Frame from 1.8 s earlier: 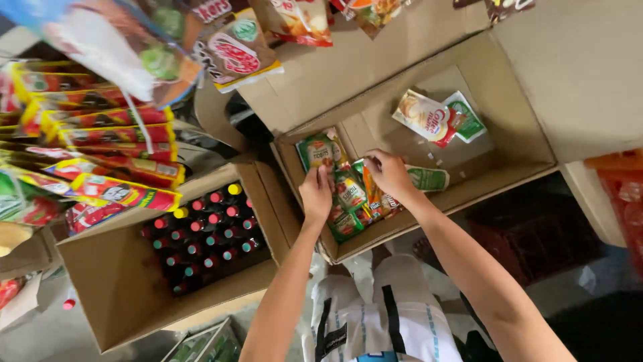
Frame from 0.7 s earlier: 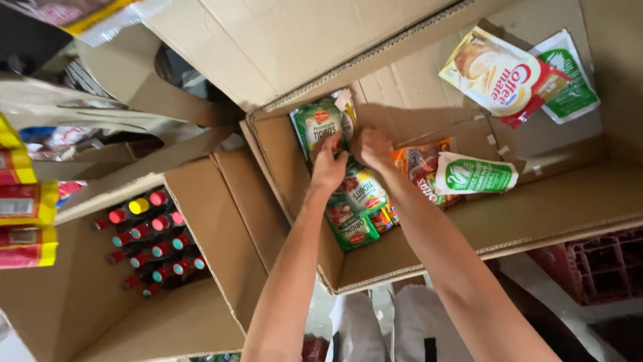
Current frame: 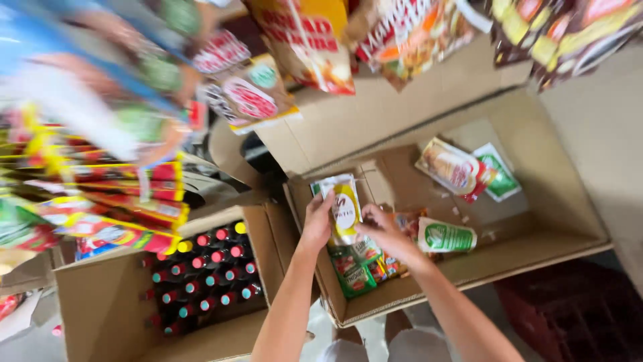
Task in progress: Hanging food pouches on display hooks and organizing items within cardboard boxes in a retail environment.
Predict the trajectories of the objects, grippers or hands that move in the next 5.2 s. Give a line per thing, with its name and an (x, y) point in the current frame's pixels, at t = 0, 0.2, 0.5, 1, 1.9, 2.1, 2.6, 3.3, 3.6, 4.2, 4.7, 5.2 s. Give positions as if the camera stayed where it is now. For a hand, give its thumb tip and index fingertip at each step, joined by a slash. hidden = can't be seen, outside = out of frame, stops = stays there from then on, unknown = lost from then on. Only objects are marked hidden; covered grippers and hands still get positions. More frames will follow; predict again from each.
yellow and silver Patis pouch: (343, 209) (338, 230) (301, 265) (73, 293) outside outside outside outside stops
green pineapple tidbits pouch: (362, 244) (362, 244) (362, 244) (362, 244) (362, 244) (362, 244) (362, 244) (362, 244) (362, 244) (370, 257) (380, 261) (380, 240)
left hand: (331, 192)/(337, 187) (323, 211)/(334, 207) (279, 252)/(287, 240) outside unknown
right hand: (355, 228)/(360, 224) (336, 266)/(340, 236) (298, 312)/(294, 292) (61, 312)/(68, 250) unknown

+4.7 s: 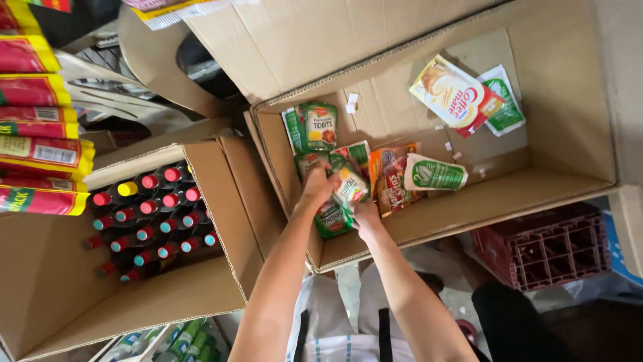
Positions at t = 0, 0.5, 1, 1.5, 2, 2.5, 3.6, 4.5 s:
green pineapple tidbits pouch: (349, 187) (345, 177) (190, 277) outside hidden hidden hidden hidden
left hand: (338, 176)/(330, 170) (320, 201)/(313, 204) (183, 332)/(190, 281) unknown
right hand: (348, 201)/(353, 197) (382, 175)/(382, 174) (183, 230)/(187, 223) unknown

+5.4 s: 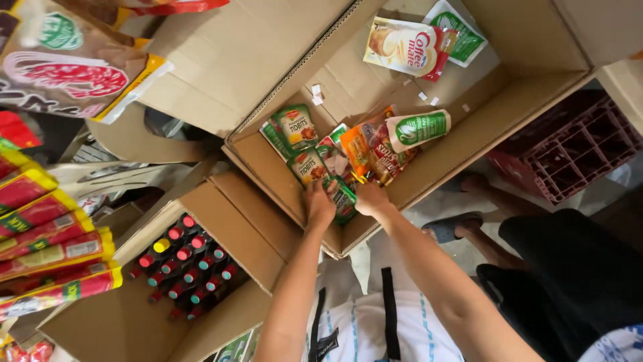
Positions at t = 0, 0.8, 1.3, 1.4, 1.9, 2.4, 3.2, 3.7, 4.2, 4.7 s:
green Original tomato sauce pouch: (343, 201) (314, 196) outside outside hidden hidden hidden hidden hidden hidden
left hand: (329, 197)/(322, 178) (329, 205)/(317, 167) (172, 254)/(161, 223) (104, 287)/(89, 247) outside unknown
right hand: (361, 199)/(360, 193) (333, 200)/(334, 192) (167, 211)/(161, 188) (110, 221)/(104, 201) unknown

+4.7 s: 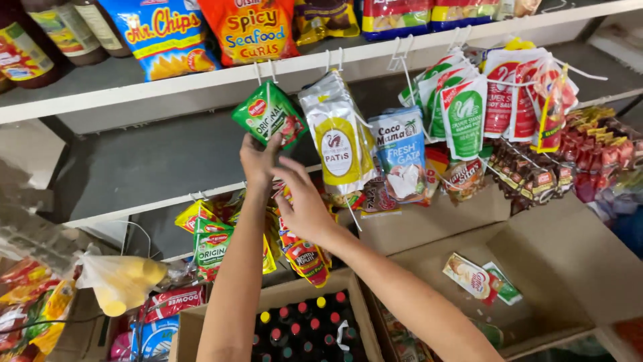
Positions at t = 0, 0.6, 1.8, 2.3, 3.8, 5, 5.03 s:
green pineapple tidbits pouch: (399, 314) (399, 314) (399, 314) (411, 322) (392, 298) (258, 192) (256, 191)
left hand: (277, 134)/(268, 130) (326, 240)/(319, 235) (419, 350)/(405, 321) (415, 349)/(405, 331) (395, 302)/(391, 292) (229, 159)/(230, 161) (228, 157)/(229, 159)
right hand: (279, 197)/(273, 170) (398, 267)/(390, 254) (420, 327)/(415, 320) (418, 329)/(416, 324) (409, 281)/(405, 278) (259, 142)/(257, 158) (259, 141)/(257, 158)

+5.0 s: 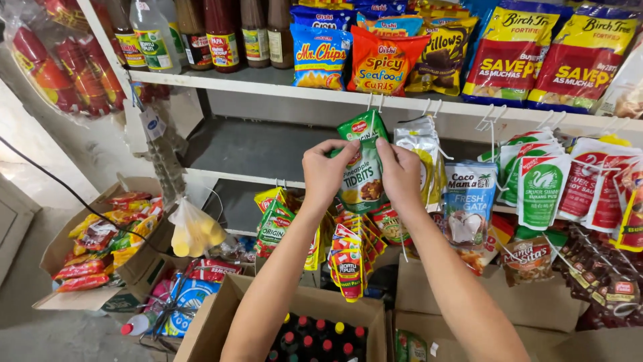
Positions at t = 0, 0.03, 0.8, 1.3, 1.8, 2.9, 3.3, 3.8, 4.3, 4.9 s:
green pineapple tidbits pouch: (360, 178) (359, 176) (356, 170) (363, 147) (367, 130) (364, 139) stops
left hand: (355, 145)/(353, 147) (355, 143)/(353, 146) (353, 139)/(351, 143) (363, 157)/(362, 140) (366, 154)/(367, 121) (382, 281)/(381, 263) outside outside outside outside
right hand: (380, 142)/(371, 153) (379, 141)/(370, 153) (374, 142)/(375, 140) (372, 155)/(372, 134) (372, 156)/(373, 122) (391, 288)/(384, 277) outside outside outside outside

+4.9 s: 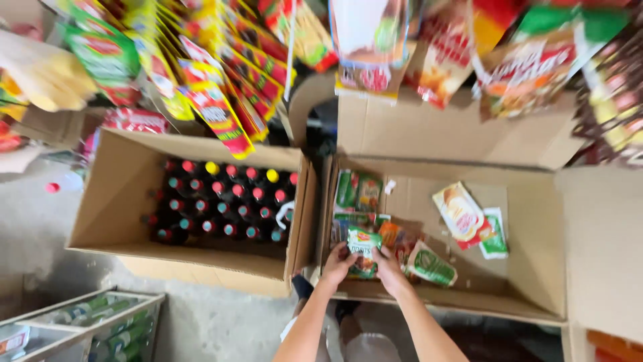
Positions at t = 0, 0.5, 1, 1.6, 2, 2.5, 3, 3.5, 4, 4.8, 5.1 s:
green pineapple tidbits pouch: (363, 250) (336, 219) (209, 170) outside outside outside outside outside outside outside hidden
left hand: (358, 253)/(350, 240) (334, 237)/(330, 219) (140, 165)/(151, 151) outside unknown
right hand: (372, 247)/(367, 244) (353, 213)/(361, 201) (200, 129)/(212, 151) outside outside outside outside outside outside (331, 244)/(337, 204) (374, 268)/(385, 240)

